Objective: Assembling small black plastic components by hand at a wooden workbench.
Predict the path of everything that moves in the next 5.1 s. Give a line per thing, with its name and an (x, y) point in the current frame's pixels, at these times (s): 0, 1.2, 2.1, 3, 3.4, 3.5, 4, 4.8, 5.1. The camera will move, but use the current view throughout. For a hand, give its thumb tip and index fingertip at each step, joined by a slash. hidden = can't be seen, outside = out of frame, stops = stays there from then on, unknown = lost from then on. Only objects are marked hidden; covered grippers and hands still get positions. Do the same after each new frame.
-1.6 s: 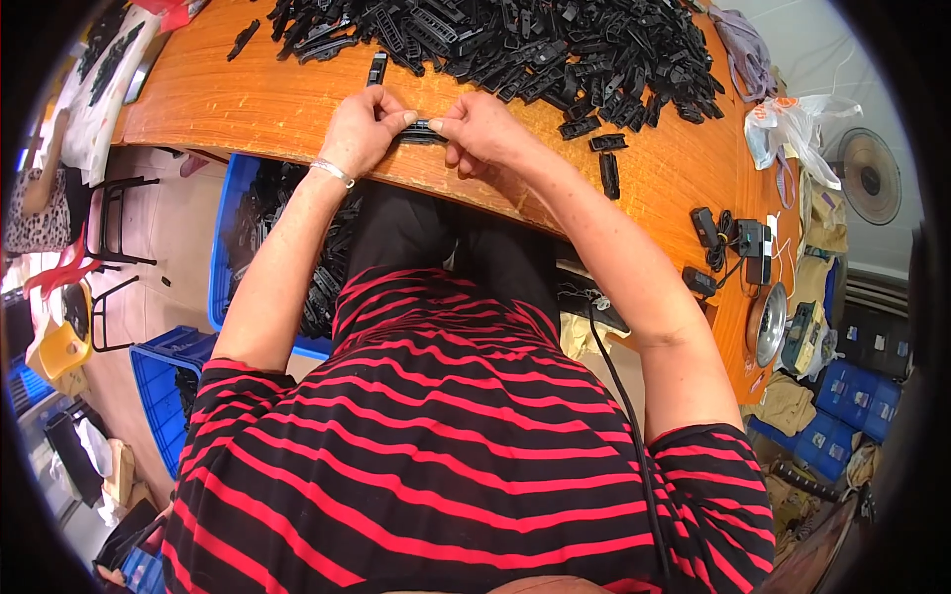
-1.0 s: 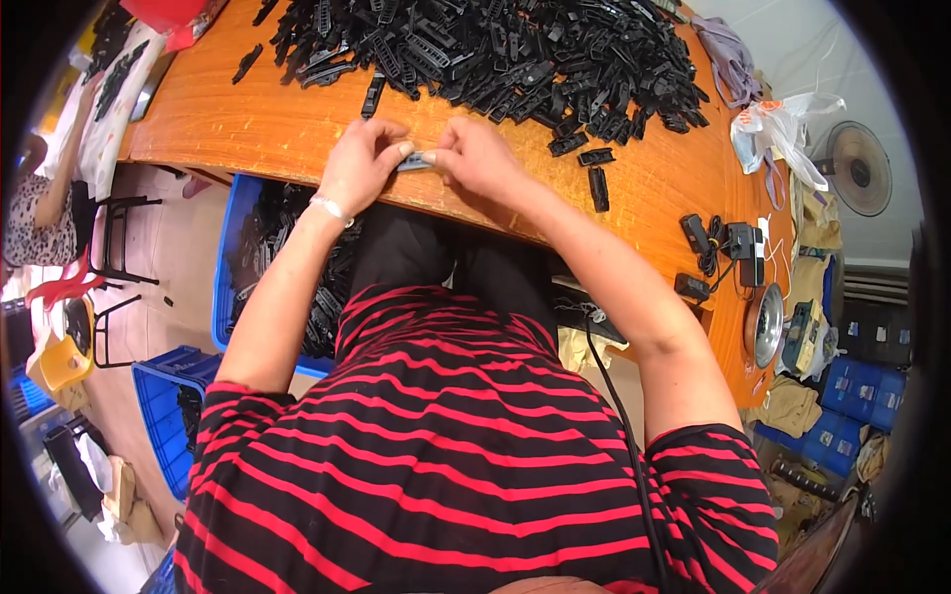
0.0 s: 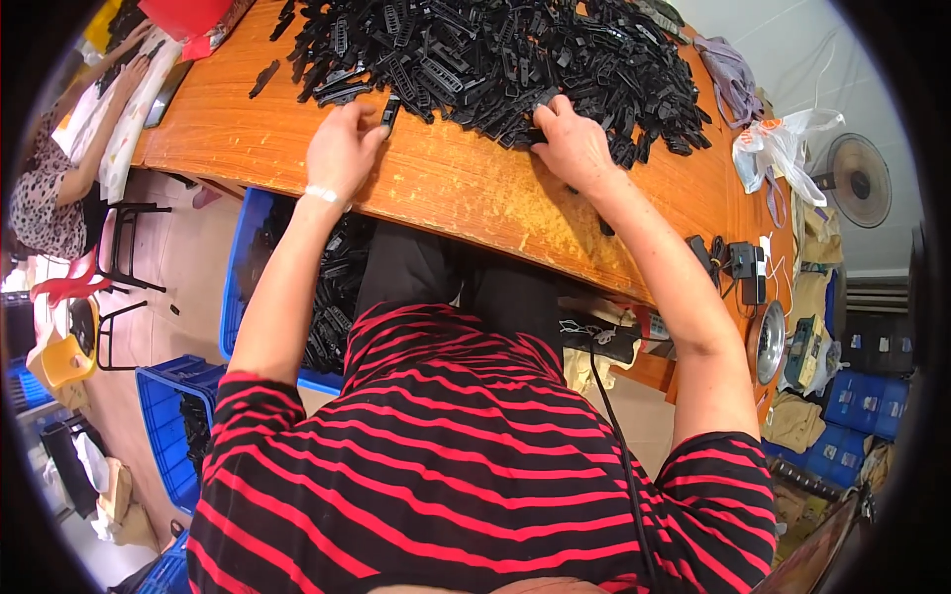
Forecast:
black clip lever with metal spring: (391, 111) (455, 171) (454, 176) hidden hidden hidden hidden hidden hidden
black plastic clip base: (535, 137) (453, 181) (451, 184) hidden hidden hidden hidden hidden hidden
black plastic clip base: hidden hidden hidden (482, 173) (422, 181) (425, 182) (436, 180) (433, 185) (431, 186)
black slotted clip lever: hidden hidden hidden hidden hidden (397, 130) (444, 142) (433, 173) (431, 176)
left hand: (379, 128)/(366, 112) (438, 154)/(432, 158) (437, 168)/(425, 168) (396, 110)/(399, 93) (407, 130)/(397, 122) (412, 137)/(399, 131) (428, 136)/(425, 127) (422, 160)/(412, 162) (419, 164)/(407, 167)
right hand: (535, 144)/(541, 122) (467, 164)/(477, 171) (463, 178)/(482, 180) (495, 178)/(497, 171) (430, 192)/(437, 180) (434, 188)/(442, 173) (459, 137)/(450, 134) (444, 172)/(454, 178) (443, 178)/(457, 184)

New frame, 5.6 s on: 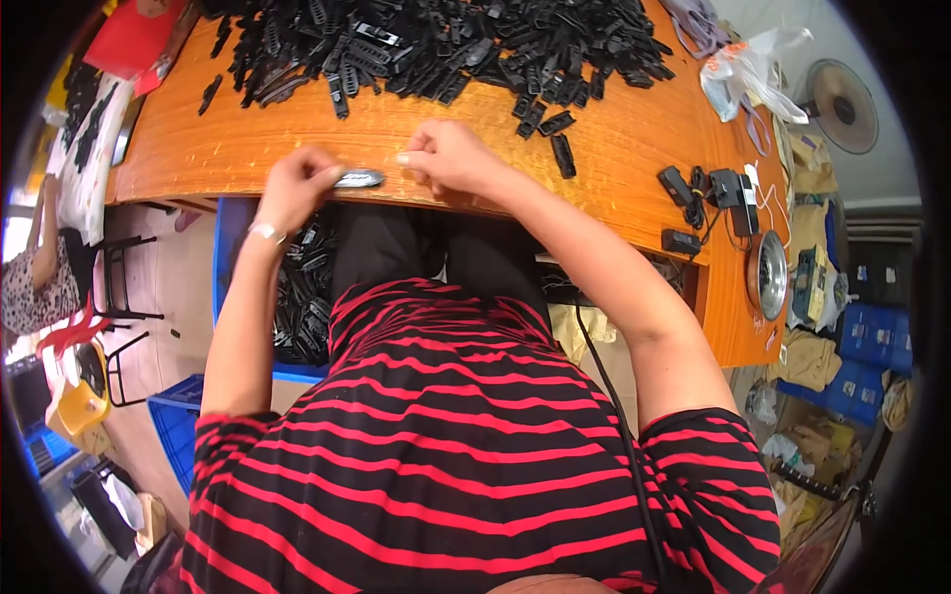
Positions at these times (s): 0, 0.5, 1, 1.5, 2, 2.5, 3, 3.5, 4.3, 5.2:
black plastic clip base: (556, 123) (548, 125) (469, 119) (361, 156) (375, 160) (375, 161) (376, 168) hidden hidden hidden
black slotted clip lever: (337, 95) (337, 95) (322, 91) (320, 129) (359, 149) (358, 150) (373, 153) hidden hidden hidden
black plastic clip base: (563, 156) (563, 156) (563, 156) (563, 156) (563, 156) (563, 156) (563, 156) (540, 144) (391, 154) (398, 154)
black slotted clip lever: hidden hidden hidden hidden hidden hidden hidden hidden (381, 119) (398, 144)
left hand: (337, 169)/(329, 175) (264, 199)/(260, 196) (347, 100)/(333, 88) (330, 130)/(331, 117) (357, 134)/(356, 135) (361, 139)/(354, 144) (358, 152)/(348, 157) (287, 157)/(281, 155) (369, 121)/(369, 106) (378, 134)/(374, 136)
right hand: (401, 158)/(418, 158) (556, 133)/(553, 116) (476, 130)/(478, 112) (372, 164)/(375, 135) (390, 140)/(396, 151) (388, 149)/(400, 151) (386, 166)/(403, 157) (542, 157)/(546, 141) (389, 115)/(403, 106) (413, 140)/(420, 145)

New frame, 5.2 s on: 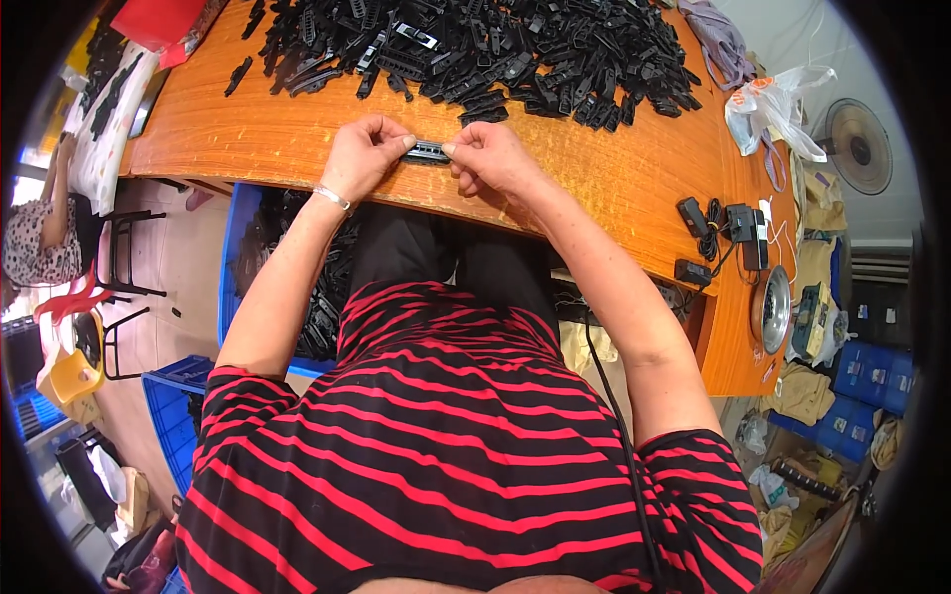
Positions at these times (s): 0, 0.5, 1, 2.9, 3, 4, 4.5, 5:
black plastic clip base: (428, 159) (428, 163) (340, 227) hidden hidden hidden hidden hidden
black slotted clip lever: (428, 148) (428, 155) (340, 220) hidden hidden hidden hidden hidden
black plastic clip base: (484, 116) (484, 116) (484, 116) (430, 159) (431, 159) (349, 220) hidden hidden
black slotted clip lever: hidden hidden hidden (430, 150) (430, 150) (348, 213) hidden hidden
black plastic clip base: hidden hidden hidden hidden hidden hidden (454, 135) (419, 147)
black slotted clip lever: hidden hidden hidden hidden hidden hidden (403, 92) (423, 103)
left hand: (409, 137)/(404, 138) (412, 151)/(391, 152) (315, 198)/(300, 197) (426, 144)/(412, 147) (425, 143)/(411, 147) (331, 195)/(315, 197) (392, 94)/(397, 80) (427, 87)/(410, 73)
right hand: (444, 146)/(450, 153) (438, 152)/(456, 163) (472, 154)/(479, 147) (436, 139)/(456, 144) (436, 140)/(455, 146) (458, 152)/(478, 147) (464, 142)/(471, 129) (419, 122)/(437, 102)

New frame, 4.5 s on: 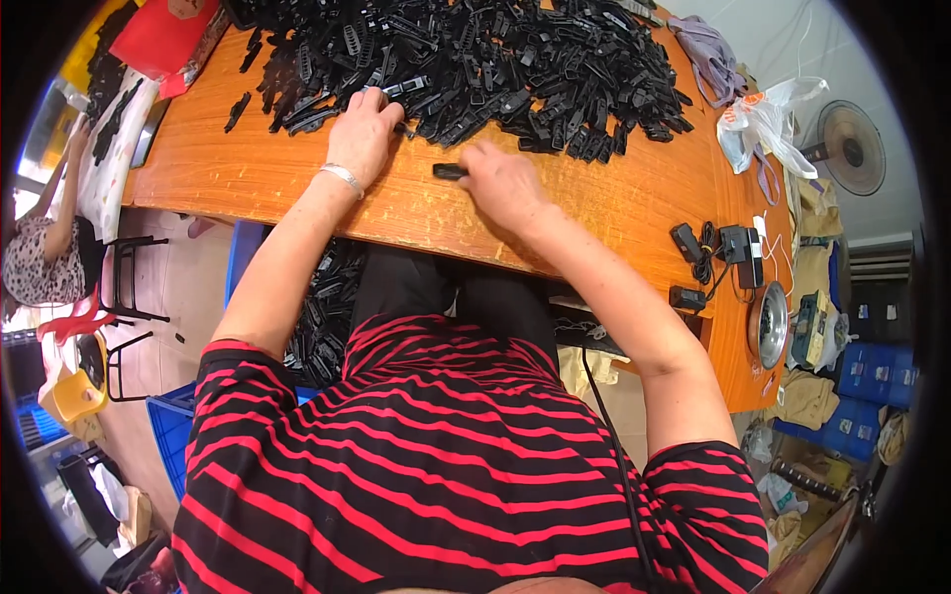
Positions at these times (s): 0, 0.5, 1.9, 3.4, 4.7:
black plastic clip base: (452, 172) (418, 186) (425, 187) hidden hidden
black slotted clip lever: (401, 128) (421, 141) (425, 180) hidden hidden
black slotted clip lever: hidden hidden hidden (385, 146) (413, 182)
left hand: (391, 130)/(395, 116) (425, 125)/(408, 110) (412, 171)/(401, 170) (378, 153)/(378, 139) (400, 172)/(388, 172)
right hand: (462, 178)/(468, 165) (417, 162)/(434, 140) (427, 171)/(450, 168) (409, 162)/(414, 156) (421, 180)/(443, 186)

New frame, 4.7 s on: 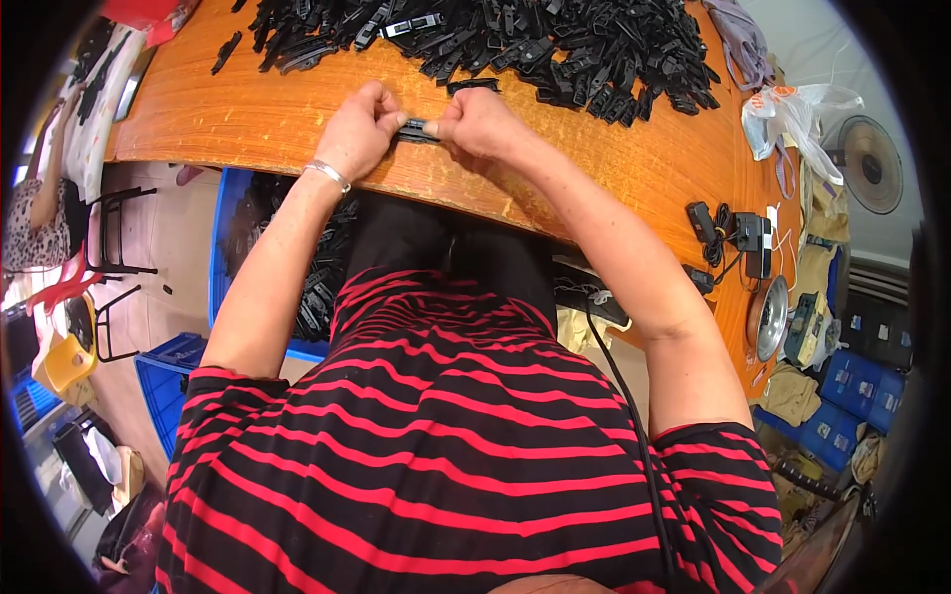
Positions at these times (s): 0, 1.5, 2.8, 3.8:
black plastic clip base: (473, 86) (425, 126) (420, 133) hidden
black slotted clip lever: hidden (402, 60) (420, 122) hidden
left hand: (402, 114)/(389, 114) (407, 66)/(397, 49) (405, 104)/(393, 107) (370, 85)/(365, 70)
right hand: (425, 124)/(449, 132) (426, 139)/(443, 107) (436, 122)/(448, 132) (469, 76)/(459, 66)

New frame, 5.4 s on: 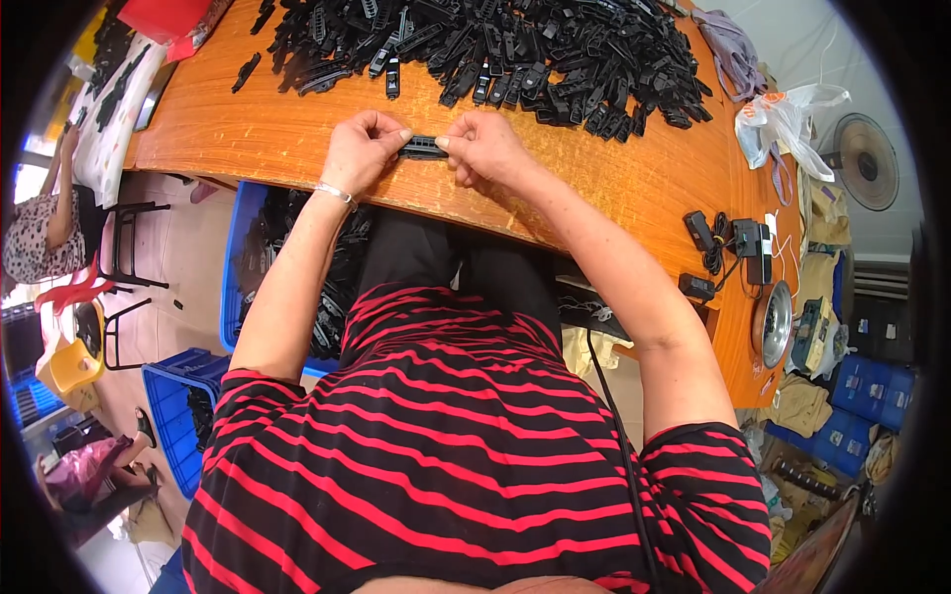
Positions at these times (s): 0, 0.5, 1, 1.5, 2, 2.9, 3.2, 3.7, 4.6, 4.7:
black clip lever with metal spring: (392, 79) (392, 79) (392, 79) (392, 76) (365, 108) (381, 110) (386, 106) (382, 104) (378, 103) hidden
black plastic clip base: hidden hidden hidden (452, 88) (409, 152) (428, 151) stops
left hand: (407, 132)/(400, 135) (409, 141)/(394, 143) (298, 189)/(289, 192) (394, 86)/(388, 69) (367, 109)/(358, 97) (385, 111)/(378, 103) stops
right hand: (438, 138)/(449, 144) (437, 145)/(453, 152) (467, 121)/(475, 110) (468, 79)/(462, 66) (431, 160)/(434, 151) (463, 331)/(448, 319) (462, 331)/(444, 319) (453, 326)/(433, 313) (444, 299)/(429, 283) (456, 318)/(442, 305)

